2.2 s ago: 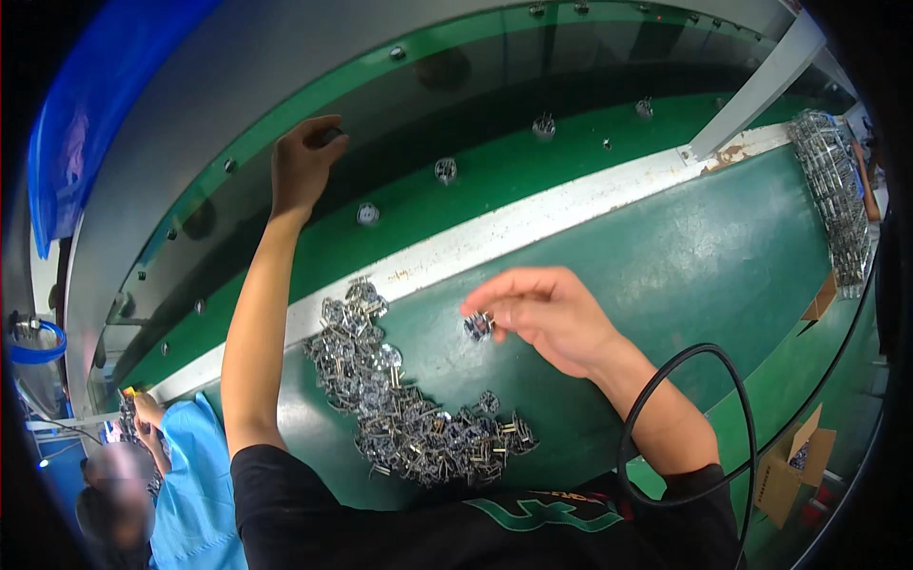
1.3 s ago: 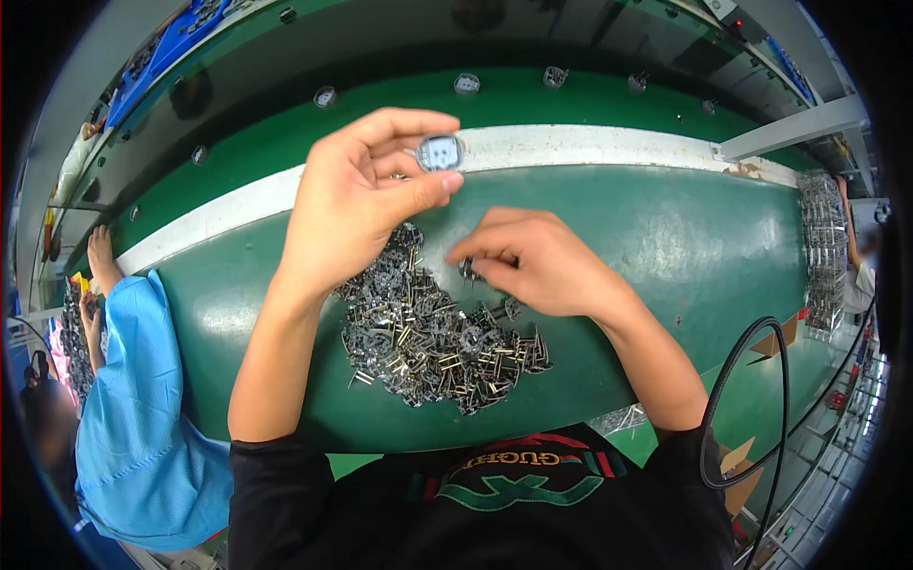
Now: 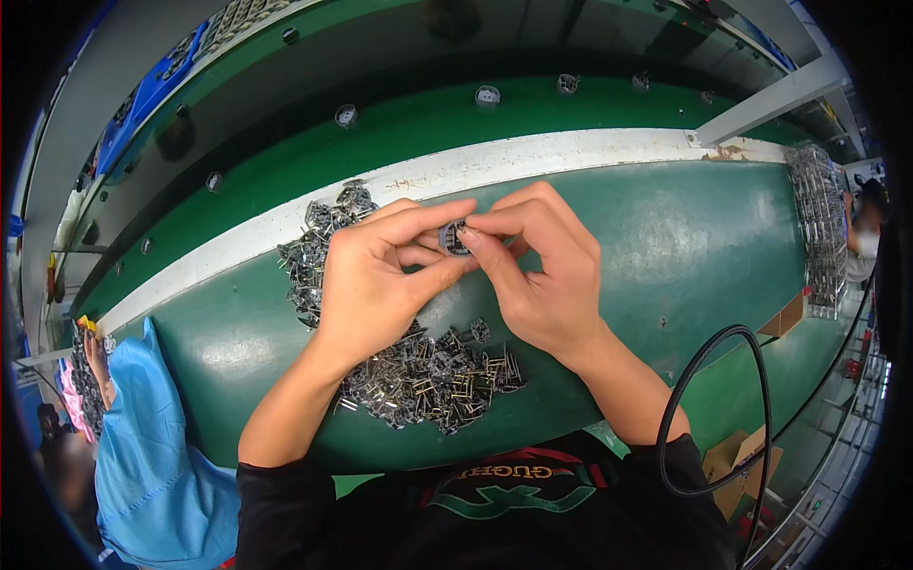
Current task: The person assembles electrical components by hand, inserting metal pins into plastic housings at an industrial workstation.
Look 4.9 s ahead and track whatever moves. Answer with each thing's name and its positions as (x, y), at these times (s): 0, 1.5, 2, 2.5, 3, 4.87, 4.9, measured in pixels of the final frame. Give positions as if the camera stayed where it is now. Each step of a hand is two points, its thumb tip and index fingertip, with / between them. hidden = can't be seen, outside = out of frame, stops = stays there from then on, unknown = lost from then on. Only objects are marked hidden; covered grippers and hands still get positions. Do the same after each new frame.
round gray plastic housing: (451, 238) hidden (666, 94) stops
round gray plastic housing: (488, 97) (568, 127) (532, 218) (446, 113) hidden (564, 43) (564, 43)
black insert with metal pins: (462, 237) hidden (666, 91) stops
black insert with metal pins: hidden (660, 159) (579, 205) (454, 113) hidden (564, 40) (564, 40)
black insert with metal pins: hidden hidden hidden hidden (490, 272) (514, 46) (515, 42)
left hand: (454, 268)/(470, 204) (542, 158)/(539, 114) (514, 262)/(502, 201) (428, 105)/(431, 95) (449, 63)/(449, 42) (351, 81)/(348, 70) (358, 77)/(353, 64)
right hand: (471, 233)/(475, 224) (580, 166)/(574, 153) (527, 221)/(532, 207) (495, 270)/(482, 249) (485, 277)/(462, 269) (480, 338)/(487, 323) (479, 329)/(488, 316)

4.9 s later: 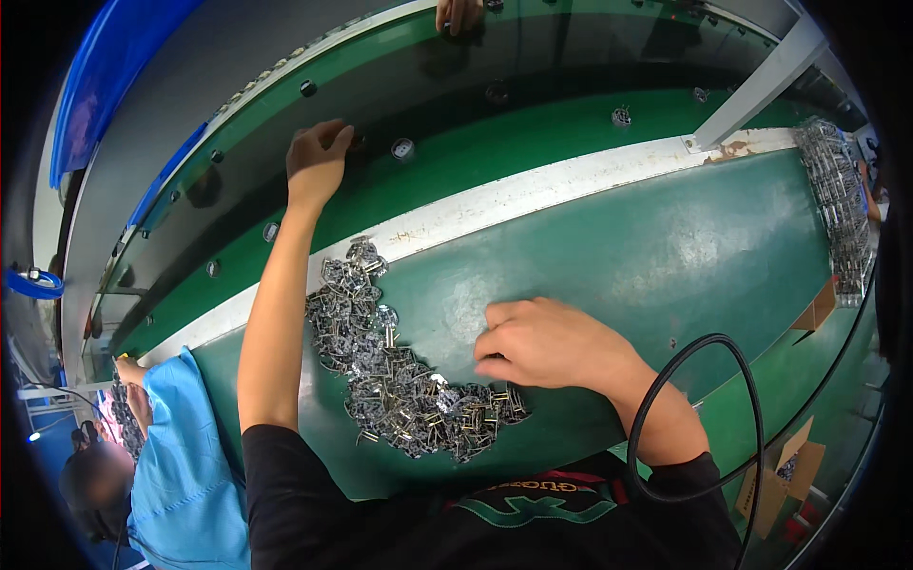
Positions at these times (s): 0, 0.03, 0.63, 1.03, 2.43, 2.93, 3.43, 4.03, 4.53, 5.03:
round gray plastic housing: (402, 148) (402, 148) (432, 204) (465, 275) (611, 85) stops
round gray plastic housing: (271, 231) (271, 231) (271, 231) (271, 231) (357, 186) (432, 265) (439, 301) (431, 305) (377, 204) (369, 162)
round gray plastic housing: (213, 266) (213, 266) (213, 266) (213, 266) (213, 266) (213, 266) (213, 266) (213, 266) (255, 250) (298, 235)
black insert with metal pins: hidden hidden (490, 283) (508, 290) (611, 82) stops
black insert with metal pins: hidden hidden hidden hidden (496, 350) (452, 283) (433, 314) (426, 307) (376, 204) (368, 156)
left hand: (348, 138)/(344, 126) (354, 134)/(347, 120) (445, 221)/(432, 184) (476, 303)/(461, 254) (354, 190)/(352, 167) (424, 287)/(449, 239) (468, 323)/(480, 280) (475, 323)/(483, 275) (395, 198)/(396, 177) (370, 171)/(357, 145)
right hand: (484, 374)/(492, 359) (483, 366)/(492, 352) (494, 296)/(490, 285) (496, 293)/(498, 273) (497, 360)/(495, 352) (489, 296)/(488, 281) (486, 307)/(481, 292) (482, 290)/(480, 283) (479, 358)/(469, 340) (486, 392)/(483, 379)

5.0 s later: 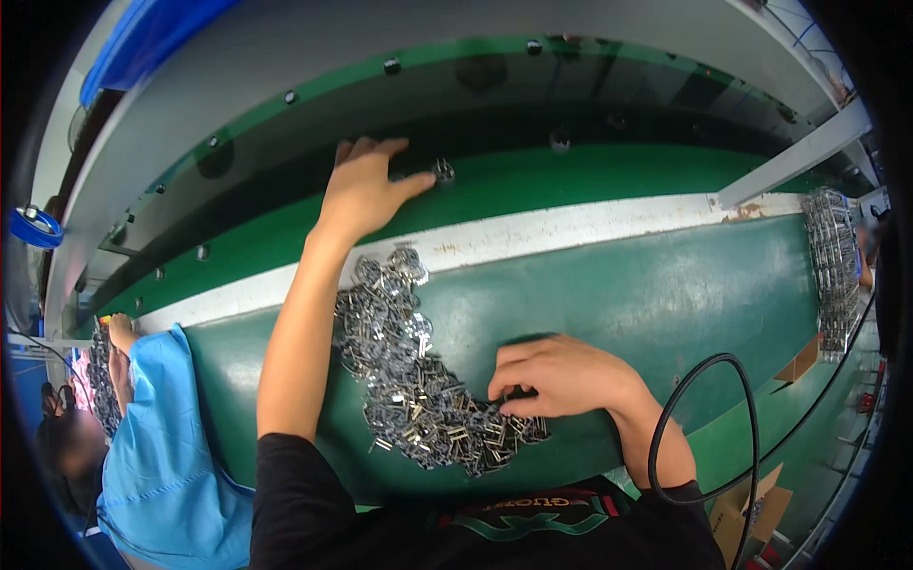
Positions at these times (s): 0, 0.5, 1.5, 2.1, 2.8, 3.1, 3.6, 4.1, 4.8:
round gray plastic housing: (371, 228) (401, 231) (502, 321) (526, 325) (478, 155) (509, 143) stops
round gray plastic housing: hidden hidden hidden hidden hidden hidden hidden (504, 305) (463, 240)
black insert with metal pins: hidden (512, 322) (517, 316) (536, 328) (483, 154) (508, 140) stops
black insert with metal pins: hidden hidden hidden hidden hidden (516, 386) (530, 360) (543, 311) (467, 239)
left hand: (412, 177)/(401, 147) (424, 243)/(424, 205) (499, 326)/(501, 281) (504, 336)/(499, 302) (431, 160)/(426, 156) (416, 116)/(405, 113) (391, 82)/(394, 72) (490, 327)/(498, 274) (461, 239)/(472, 216)
right hand: (506, 412)/(502, 399) (540, 321)/(520, 319) (529, 307)/(520, 289) (530, 322)/(538, 280) (503, 427)/(498, 406) (508, 409)/(510, 398) (506, 363)/(516, 342) (538, 305)/(543, 272) (509, 333)/(518, 310)

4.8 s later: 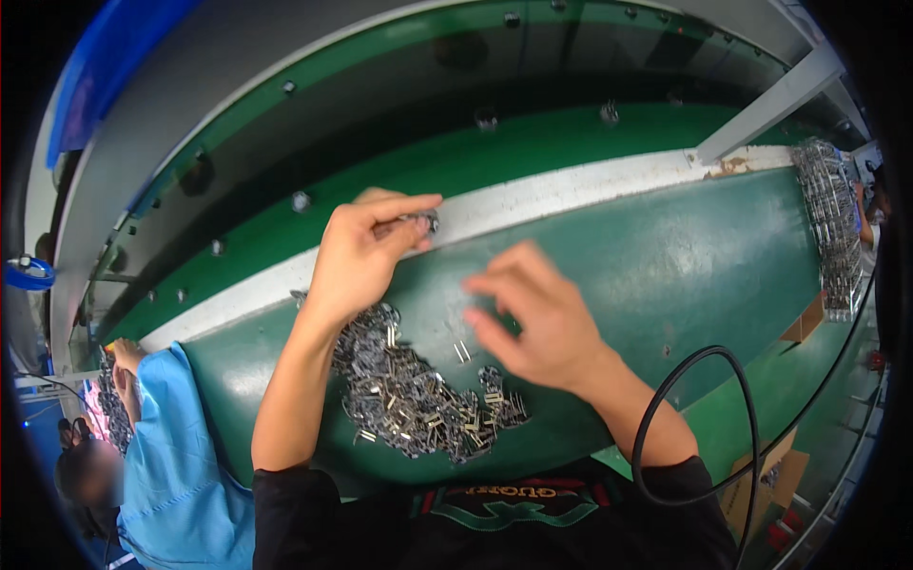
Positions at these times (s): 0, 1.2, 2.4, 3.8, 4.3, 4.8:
round gray plastic housing: (425, 222) (660, 101) stops
round gray plastic housing: (301, 201) (401, 247) (444, 261) (458, 260) (457, 245) (459, 269)
black insert with metal pins: (429, 221) (660, 97) stops
left hand: (426, 221)/(437, 197) (439, 258)/(403, 222) (436, 276)/(441, 229) (438, 275)/(442, 229) (439, 263)/(441, 220) (437, 286)/(441, 237)
right hand: (478, 314)/(484, 289) (471, 258)/(472, 239) (472, 255)/(480, 245) (477, 257)/(490, 257) (473, 241)/(479, 238) (481, 264)/(487, 261)

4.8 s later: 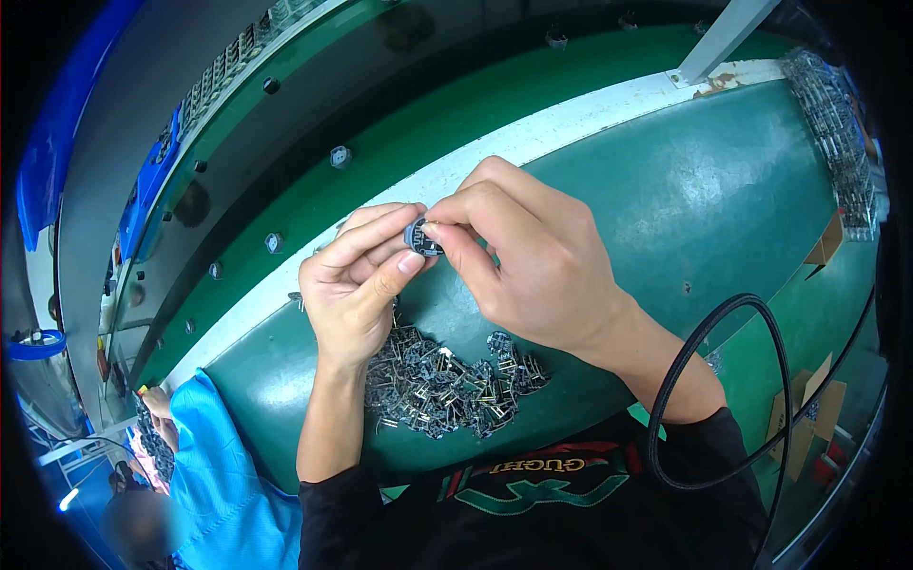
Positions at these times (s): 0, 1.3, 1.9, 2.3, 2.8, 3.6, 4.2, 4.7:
round gray plastic housing: (422, 237) (638, 15) stops
round gray plastic housing: (340, 157) (397, 125) (458, 203) (469, 258) (452, 240) (506, 37) stops
round gray plastic housing: (274, 242) (274, 242) (274, 242) (274, 242) (274, 242) (411, 144) (449, 223) (468, 270)
black insert with metal pins: (429, 238) (637, 13) stops
black insert with metal pins: hidden (496, 252) (512, 217) (484, 261) (462, 240) (505, 33) stops
black insert with metal pins: hidden hidden hidden hidden hidden (499, 282) (497, 239) (476, 273)
left hand: (412, 259)/(405, 208) (386, 142)/(377, 120) (460, 234)/(451, 180) (483, 290)/(464, 230) (450, 250)/(445, 214) (407, 149)/(407, 120) (474, 260)/(443, 210) (508, 313)/(462, 256)
right hand: (449, 226)/(451, 221) (499, 270)/(480, 259) (514, 212)/(511, 187) (490, 249)/(491, 237) (485, 252)/(475, 232) (520, 314)/(518, 306) (502, 242)/(510, 231) (484, 268)/(505, 264)

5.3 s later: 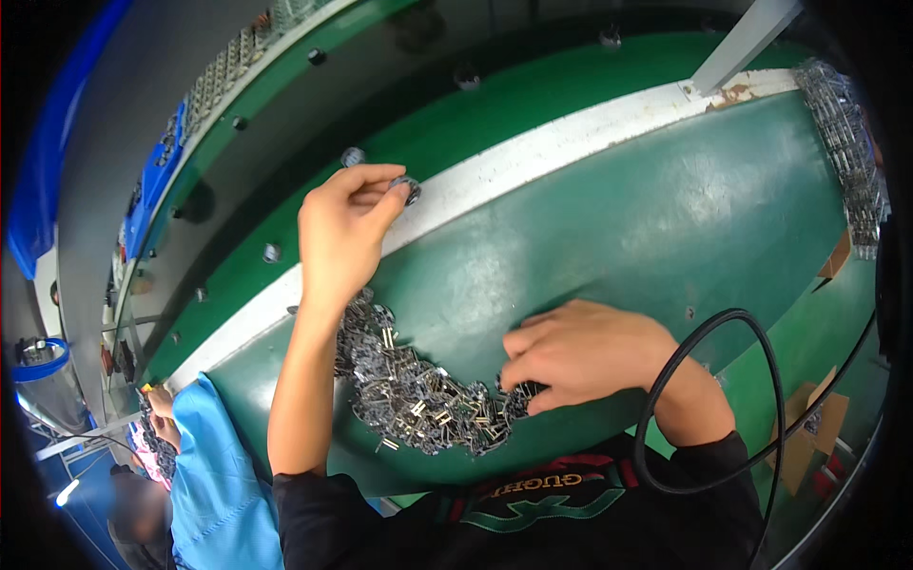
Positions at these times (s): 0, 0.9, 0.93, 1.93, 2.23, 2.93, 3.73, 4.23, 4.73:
round gray plastic housing: (405, 190) (621, 54) stops
round gray plastic housing: hidden hidden hidden (460, 285) (465, 291) (443, 126) (489, 95) stops
round gray plastic housing: (352, 158) (352, 158) (352, 158) (352, 158) (352, 158) (352, 158) (451, 233) (440, 337) (443, 317)
black insert with metal pins: (408, 190) (620, 50) stops
black insert with metal pins: hidden (499, 336) (499, 327) (470, 289) (469, 293) (446, 125) (488, 91) stops
black insert with metal pins: hidden hidden hidden hidden hidden (536, 328) (509, 254) (456, 318) (445, 318)
left hand: (403, 190)/(397, 172) (256, 117)/(248, 102) (269, 118)/(261, 104) (459, 306)/(462, 245) (468, 311)/(469, 251) (430, 126)/(428, 112) (470, 267)/(454, 211) (467, 329)/(450, 278) (439, 321)/(426, 275)
right hand: (530, 392)/(518, 373) (502, 354)/(494, 340) (503, 344)/(493, 331) (493, 273)/(494, 260) (488, 278)/(489, 264) (550, 338)/(543, 320) (505, 250)/(499, 233) (464, 311)/(464, 296) (479, 334)/(445, 293)

